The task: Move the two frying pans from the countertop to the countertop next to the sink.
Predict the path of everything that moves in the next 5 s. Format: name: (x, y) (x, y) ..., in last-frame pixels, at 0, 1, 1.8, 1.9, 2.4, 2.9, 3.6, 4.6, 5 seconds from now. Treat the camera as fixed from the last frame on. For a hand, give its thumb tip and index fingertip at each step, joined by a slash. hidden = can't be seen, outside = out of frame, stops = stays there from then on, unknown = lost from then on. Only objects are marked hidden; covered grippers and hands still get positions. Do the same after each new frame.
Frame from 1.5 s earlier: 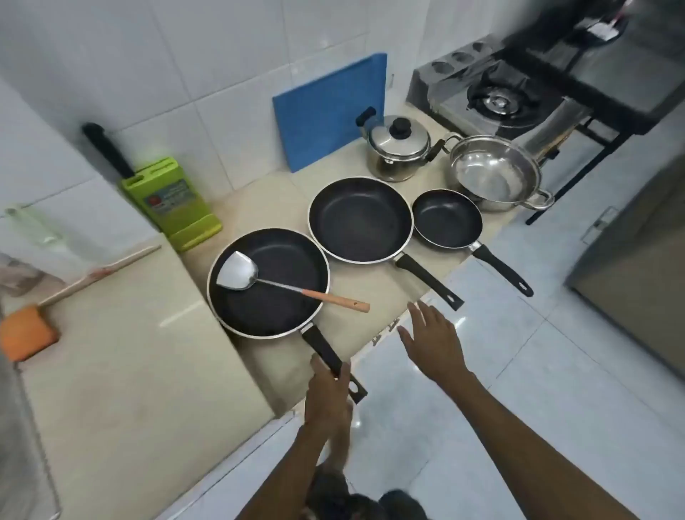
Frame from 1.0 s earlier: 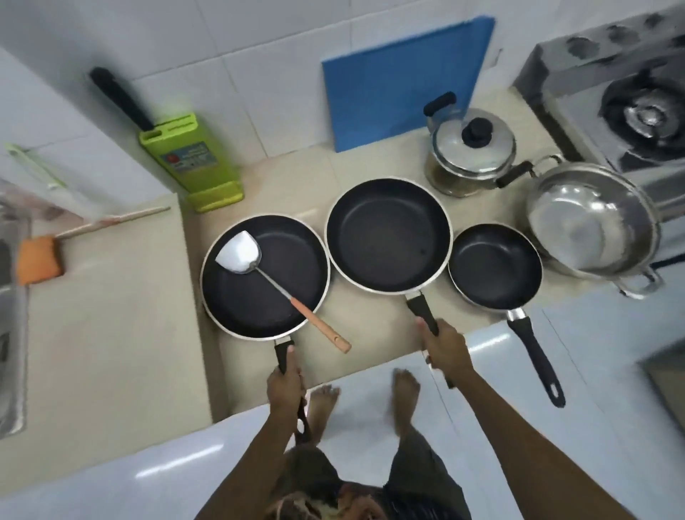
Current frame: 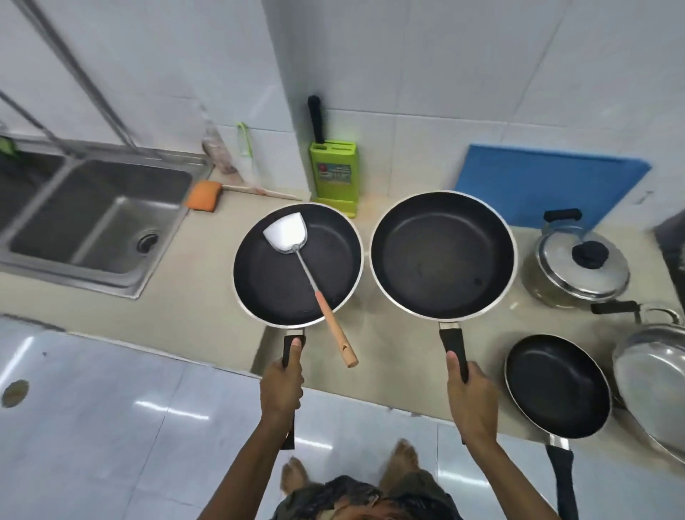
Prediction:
large black frying pan: (299, 265) outside outside outside outside outside outside outside outside
large black frying pan: (443, 255) outside outside outside outside outside outside outside outside
metal spatula with wooden handle: (311, 282) outside outside outside outside outside outside outside outside
left hand: (295, 340)/(297, 378) outside outside outside outside outside outside outside outside
right hand: (452, 355)/(448, 381) (25, 300)/(36, 295) outside outside outside outside outside outside outside

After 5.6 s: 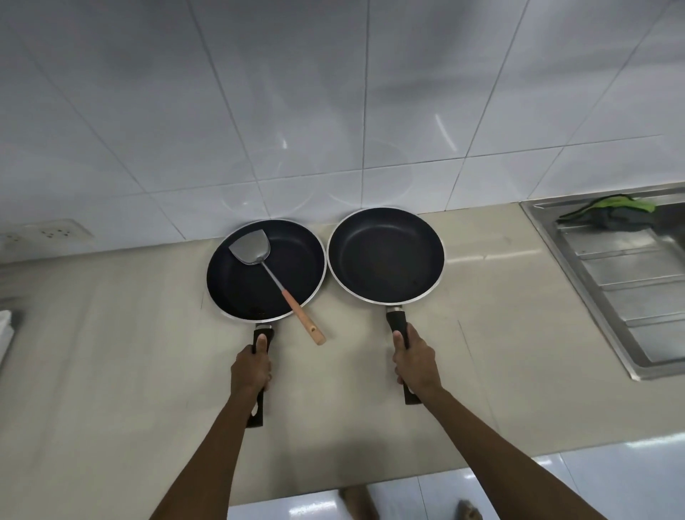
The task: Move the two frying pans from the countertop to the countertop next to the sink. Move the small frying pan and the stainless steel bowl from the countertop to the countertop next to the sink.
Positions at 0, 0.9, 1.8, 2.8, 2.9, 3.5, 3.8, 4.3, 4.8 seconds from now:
left hand: (260, 336)/(268, 361) (443, 472)/(409, 461) outside outside outside outside outside outside outside
right hand: (398, 332)/(400, 334) (494, 452)/(480, 418) outside outside outside outside outside outside outside

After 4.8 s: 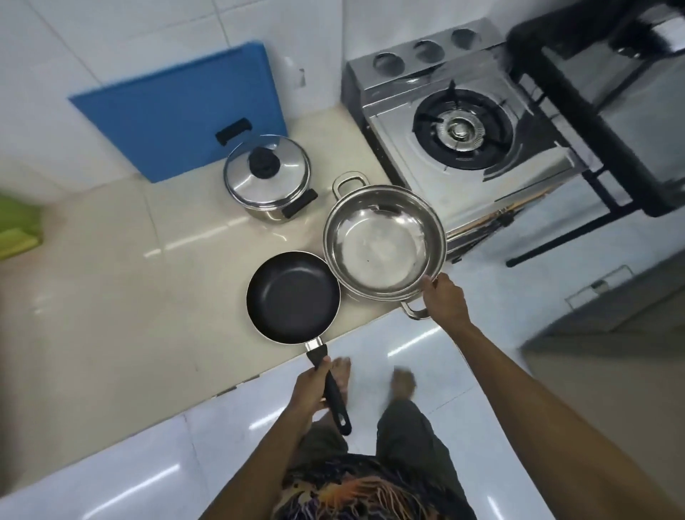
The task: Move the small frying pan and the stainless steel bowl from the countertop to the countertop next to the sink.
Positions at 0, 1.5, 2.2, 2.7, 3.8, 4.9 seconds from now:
small black frying pan: (293, 297) outside outside outside outside outside
stainless steel bowl with two handles: (384, 242) (111, 462) outside outside outside outside
left hand: (330, 359)/(337, 376) outside outside outside outside outside
right hand: (426, 277)/(433, 287) (185, 468)/(193, 486) outside outside outside outside

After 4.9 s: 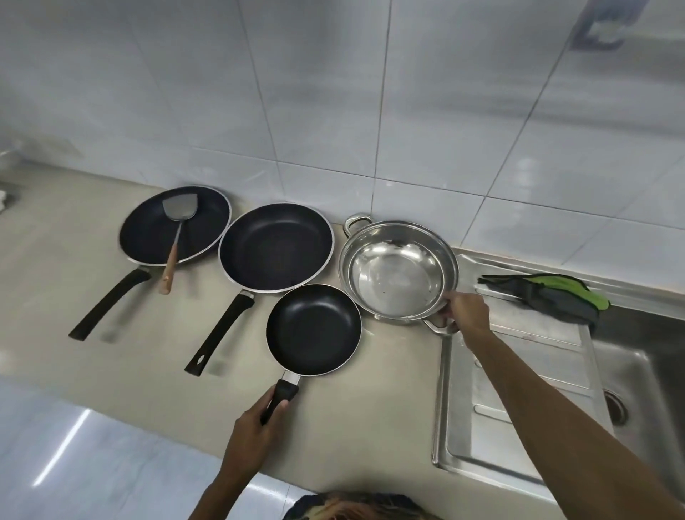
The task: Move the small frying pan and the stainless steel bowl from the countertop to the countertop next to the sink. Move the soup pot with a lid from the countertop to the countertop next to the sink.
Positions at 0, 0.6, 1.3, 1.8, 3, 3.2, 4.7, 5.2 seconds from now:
stainless steel bowl with two handles: (398, 271) (394, 262) (394, 262) (394, 262) (387, 259) stops
left hand: (285, 403)/(285, 384) (294, 402)/(298, 382) (294, 401)/(299, 382) (294, 402)/(291, 383) (503, 518)/(471, 460) outside outside outside
right hand: (445, 299)/(438, 309) (445, 279)/(438, 293) (445, 282)/(439, 294) (444, 281)/(438, 294) (551, 519)/(550, 475) outside unknown

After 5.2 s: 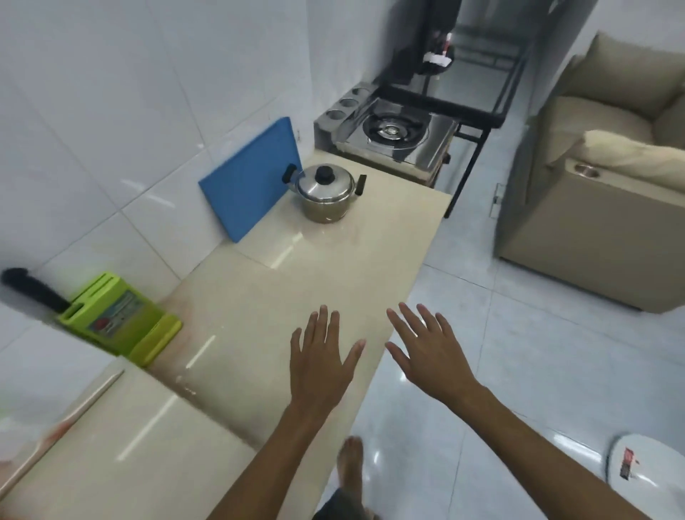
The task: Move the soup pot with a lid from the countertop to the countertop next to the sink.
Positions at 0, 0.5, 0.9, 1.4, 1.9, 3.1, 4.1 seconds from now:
steel soup pot with lid: (325, 192) (325, 192) (325, 192) (323, 190) (326, 209) hidden hidden
left hand: (359, 341)/(332, 315) (319, 224)/(297, 219) (310, 175)/(291, 179) (287, 171)/(281, 172) (304, 213)/(293, 213) unknown
right hand: (391, 343)/(395, 319) (369, 215)/(375, 201) (363, 184)/(370, 181) (361, 179)/(362, 174) (361, 173)/(352, 170) unknown

